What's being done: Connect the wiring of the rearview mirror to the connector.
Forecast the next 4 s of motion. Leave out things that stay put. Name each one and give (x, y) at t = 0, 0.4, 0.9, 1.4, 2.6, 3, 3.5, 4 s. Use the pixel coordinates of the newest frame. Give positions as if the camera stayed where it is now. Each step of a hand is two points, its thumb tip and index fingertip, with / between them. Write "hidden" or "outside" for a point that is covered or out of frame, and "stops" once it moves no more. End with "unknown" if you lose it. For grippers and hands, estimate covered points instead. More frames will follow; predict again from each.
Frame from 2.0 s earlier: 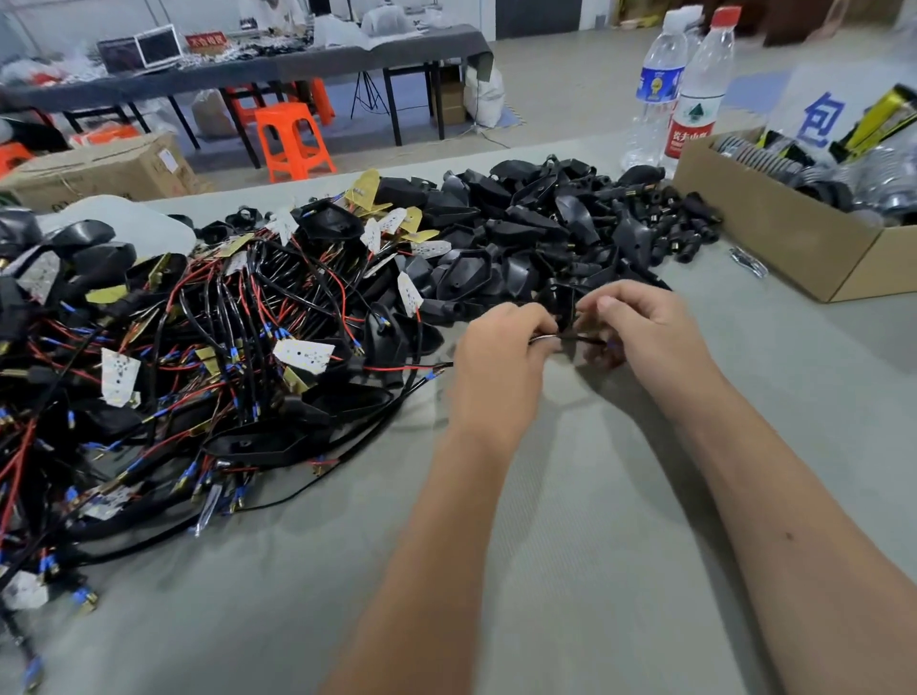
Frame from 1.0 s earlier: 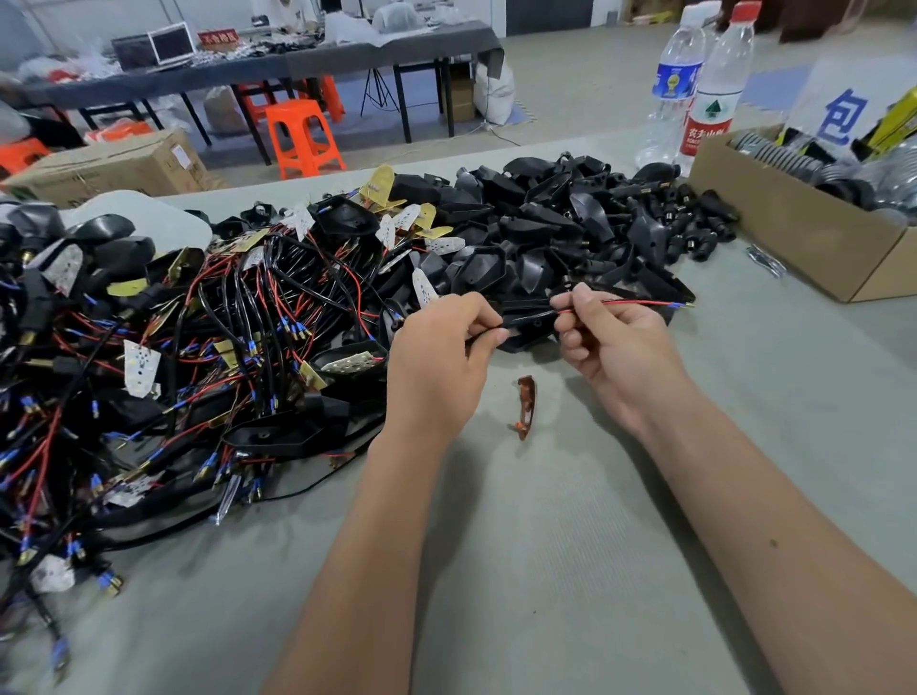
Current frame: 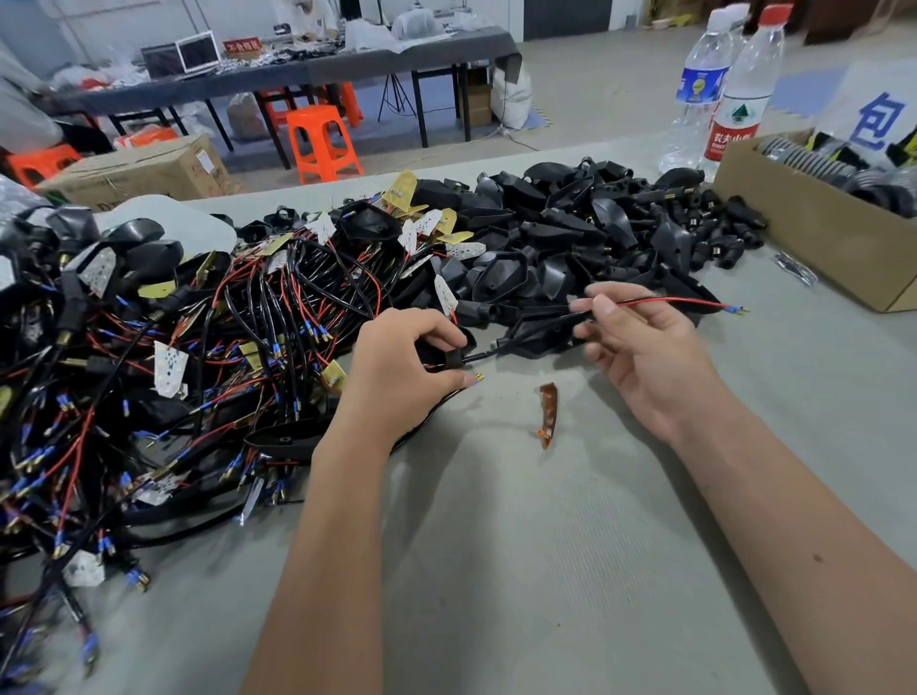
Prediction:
black mirror housing with white board and wires: (441, 351) (438, 348) (424, 364) (426, 365) (377, 400) (363, 451) (336, 486) (312, 511)
left hand: (477, 382)/(463, 349) (476, 362)/(461, 339) (443, 383)/(439, 340) (452, 392)/(447, 349) (588, 352)/(572, 344) (582, 349)/(576, 309) (564, 314)/(575, 334) (540, 318)/(563, 315)
right hand: (594, 306)/(588, 298) (613, 295)/(594, 308) (612, 301)/(594, 310) (607, 305)/(590, 312) (600, 305)/(591, 319) (580, 310)/(577, 347) (727, 272)/(715, 257) (744, 255)/(772, 245)

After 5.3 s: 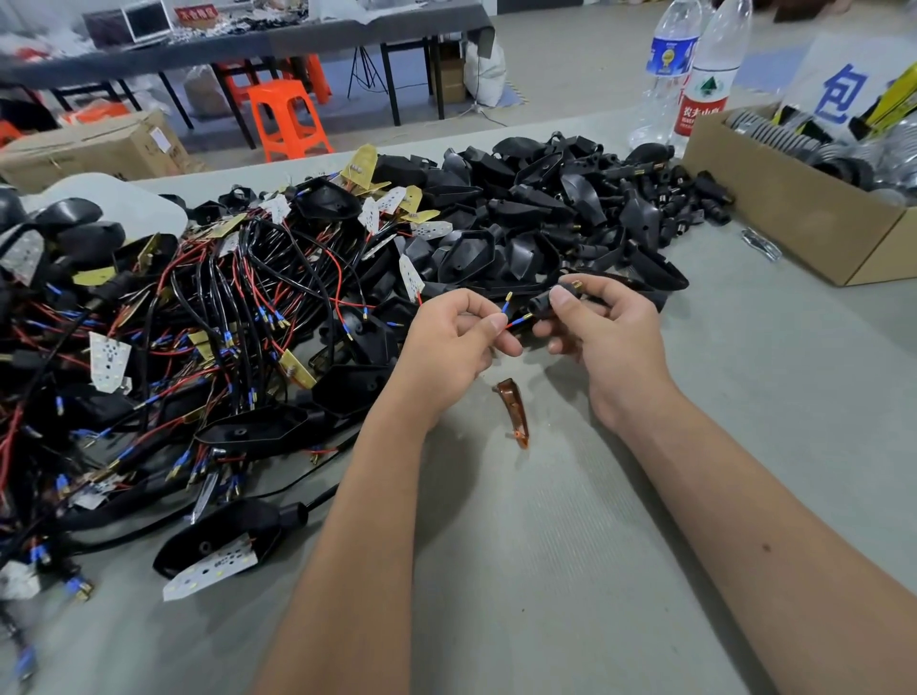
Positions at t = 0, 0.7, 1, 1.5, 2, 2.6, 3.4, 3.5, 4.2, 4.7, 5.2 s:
black mirror housing with white board and wires: (222, 540) (229, 535) (234, 534) (254, 520) (273, 516) (282, 511) (304, 495) (304, 494) (286, 512) (287, 516) (304, 543)
black cylindrical connector with brass thread: (546, 301) (551, 298) (535, 303) (553, 300) (526, 314) (521, 318) (528, 312) (528, 315) (520, 336) (531, 327) (545, 313)
left hand: (494, 320)/(498, 327) (496, 318)/(500, 324) (493, 313)/(497, 323) (498, 336)/(488, 326) (493, 315)/(476, 314) (497, 331)/(475, 316) (505, 330)/(491, 313) (509, 332)/(497, 318) (490, 293)/(502, 285) (473, 298)/(483, 292) (496, 345)/(502, 344)
right hand: (554, 294)/(558, 284) (543, 301)/(554, 281) (531, 317)/(538, 280) (547, 313)/(557, 282) (537, 309)/(535, 289) (531, 313)/(539, 302) (574, 279)/(550, 289) (545, 293)/(545, 292) (533, 308)/(531, 312) (547, 300)/(546, 305) (566, 290)/(566, 297)

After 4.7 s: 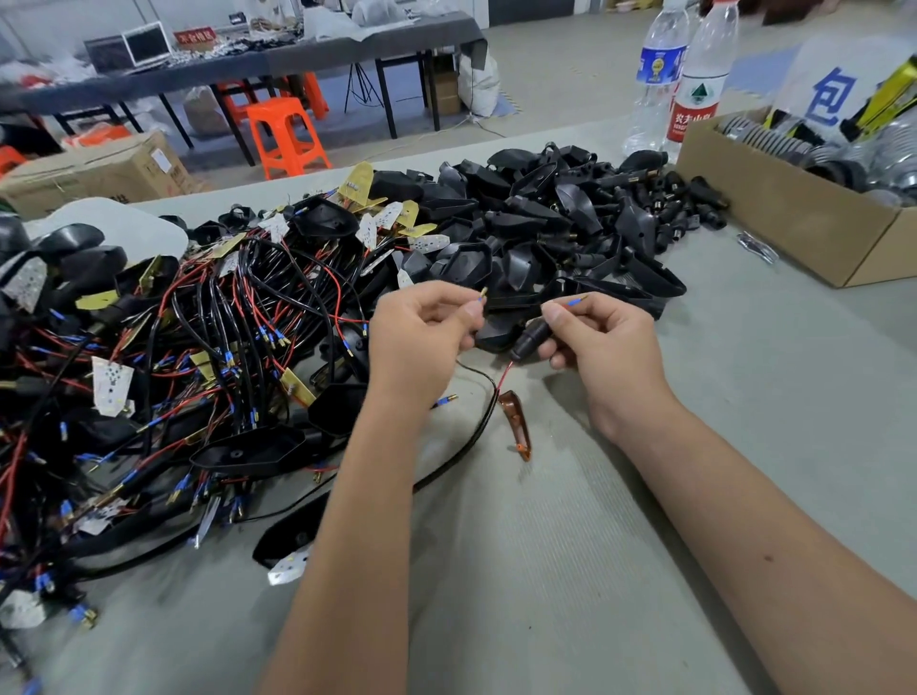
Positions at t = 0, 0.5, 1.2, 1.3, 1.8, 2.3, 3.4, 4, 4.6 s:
black mirror housing with white board and wires: (291, 536) (309, 563) (335, 556) (337, 557) (333, 563) (341, 556) (345, 551) (327, 554) (300, 595)
black cylindrical connector with brass thread: (530, 338) (544, 324) (548, 322) (554, 318) (556, 317) (560, 314) (551, 312) (542, 311) (519, 319)
left hand: (471, 311)/(481, 305) (496, 357)/(501, 356) (512, 332)/(520, 341) (517, 325)/(529, 334) (506, 329)/(526, 321) (496, 327)/(495, 316) (524, 327)/(525, 327) (512, 326)/(515, 323) (492, 318)/(499, 319)
right hand: (546, 311)/(544, 316) (563, 300)/(564, 308) (567, 298)/(570, 309) (576, 296)/(579, 306) (580, 293)/(581, 304) (584, 292)/(587, 302) (573, 288)/(580, 300) (563, 291)/(574, 301) (560, 292)/(565, 304)

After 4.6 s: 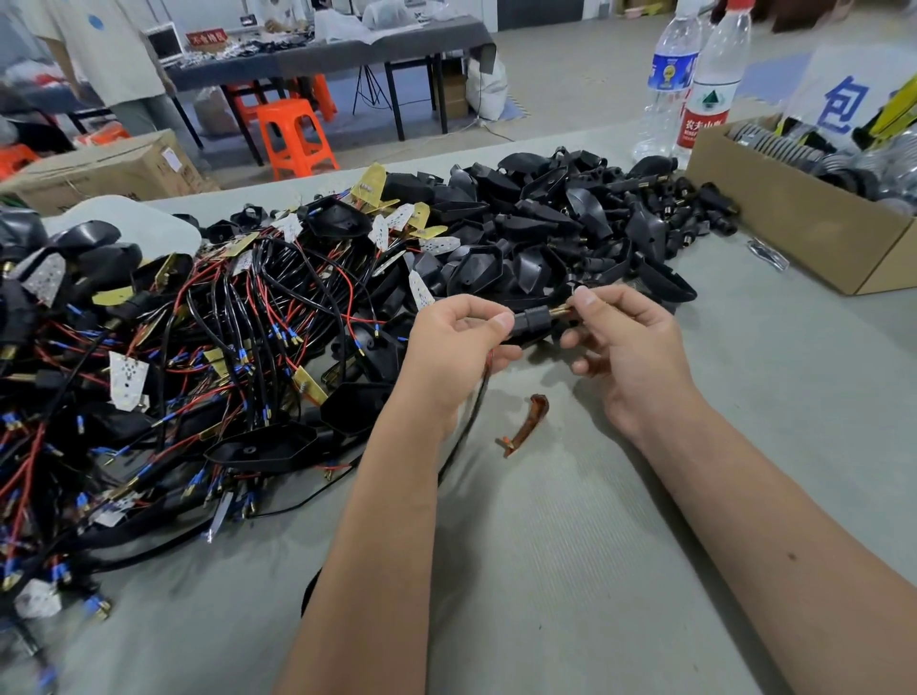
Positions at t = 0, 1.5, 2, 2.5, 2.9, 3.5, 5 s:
black mirror housing with white board and wires: (311, 590) (314, 488) (326, 471) (332, 463) (346, 451) (440, 428) (453, 332)
black cylindrical connector with brass thread: (530, 321) (545, 329) (541, 324) (517, 332) (527, 329) (532, 352) (556, 311)
left hand: (503, 320)/(511, 321) (489, 334)/(506, 336) (505, 326)/(519, 318) (487, 335)/(495, 341) (503, 333)/(509, 339) (506, 349)/(507, 366) (469, 353)/(473, 316)
right hand: (572, 295)/(576, 307) (591, 293)/(585, 300) (585, 290)/(589, 311) (601, 282)/(590, 305) (540, 309)/(537, 333) (613, 282)/(568, 301) (577, 297)/(570, 306)

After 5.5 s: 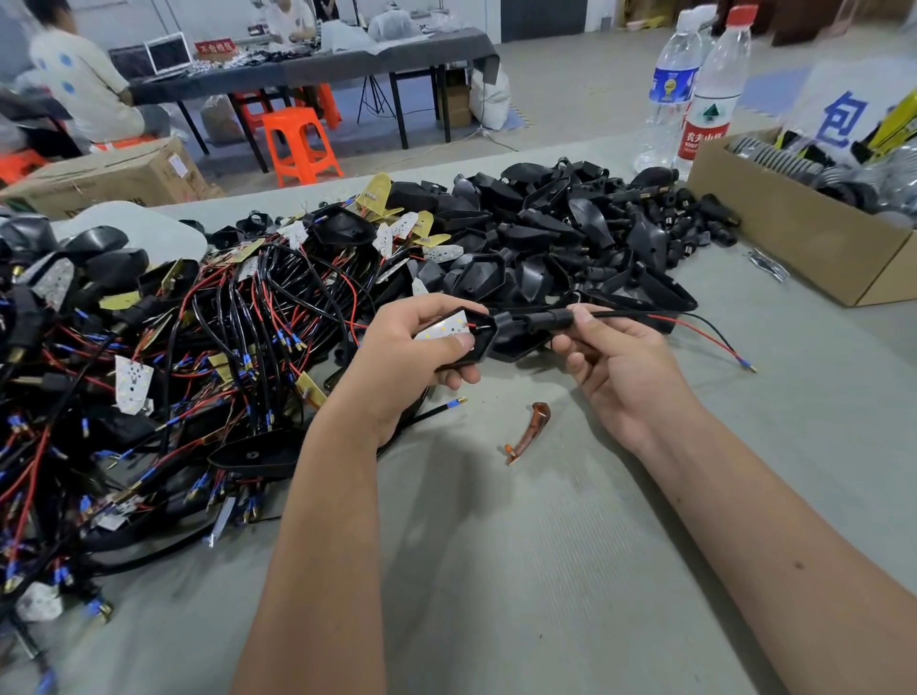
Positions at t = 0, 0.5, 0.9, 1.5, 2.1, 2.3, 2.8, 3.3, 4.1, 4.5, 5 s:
black mirror housing with white board and wires: (458, 335) (461, 337) (460, 337) (466, 350) (456, 348) (456, 346) (457, 349) (463, 351) (468, 346) (480, 343) (477, 347)
black cylindrical connector with brass thread: (550, 320) (560, 318) (561, 317) (549, 326) (552, 327) (545, 321) (532, 326) (525, 330) (536, 328) (537, 324) (530, 331)
left hand: (461, 342)/(481, 322) (459, 326)/(491, 316) (447, 317)/(484, 323) (461, 346)/(493, 324) (457, 344)/(482, 322) (457, 344)/(480, 323) (460, 342)/(479, 326) (467, 352)/(487, 329) (471, 346)/(494, 327) (485, 340)/(504, 326) (480, 340)/(497, 335)
right hand: (571, 313)/(567, 311) (582, 293)/(588, 311) (584, 292)/(599, 315) (575, 297)/(573, 309) (616, 291)/(598, 306) (599, 292)/(598, 302) (591, 302)/(575, 309) (549, 328)/(544, 305) (548, 333)/(541, 312) (560, 310)/(539, 310) (549, 322)/(542, 321)

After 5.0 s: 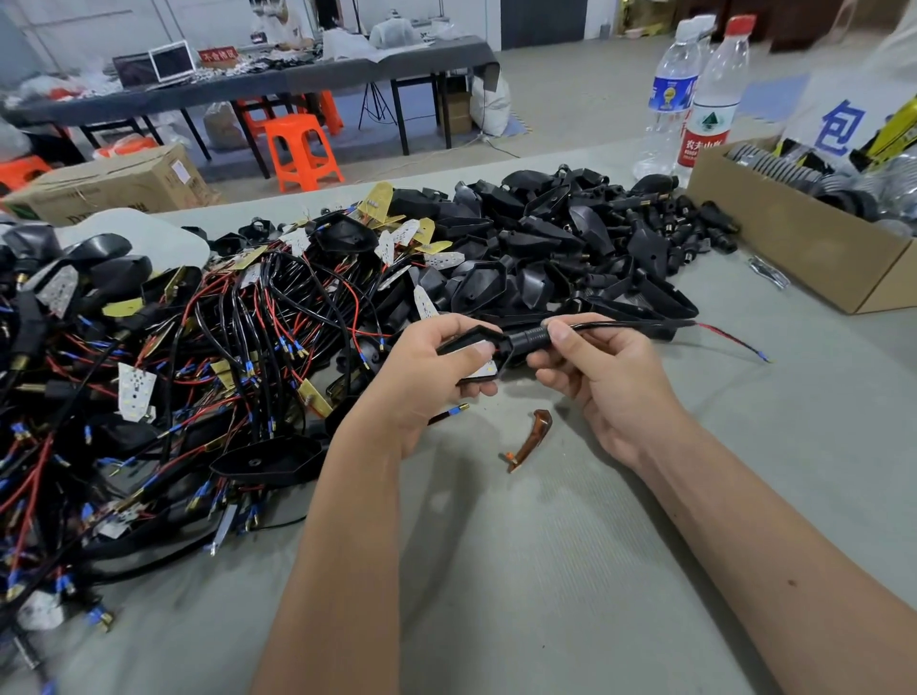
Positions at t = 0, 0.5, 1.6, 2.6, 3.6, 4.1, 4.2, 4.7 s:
black mirror housing with white board and wires: (479, 354) (480, 341) (436, 361) (387, 397) (372, 405) (457, 387) (412, 396) (420, 378)
black cylindrical connector with brass thread: (532, 338) (540, 327) (493, 348) hidden hidden (472, 385) (465, 387) (476, 376)
left hand: (482, 347)/(498, 342) (468, 344)/(488, 332) (427, 336)/(441, 326) (515, 354)/(514, 368) (498, 362)/(501, 362) (485, 346)/(482, 342) (414, 307)/(410, 330) (411, 367)/(401, 377)
right hand: (550, 329)/(543, 329) (578, 309)/(570, 318) (556, 321)/(542, 334) (666, 290)/(622, 308) (681, 289)/(685, 309) (524, 348)/(510, 326) (499, 370)/(491, 358) (487, 383)/(484, 373)

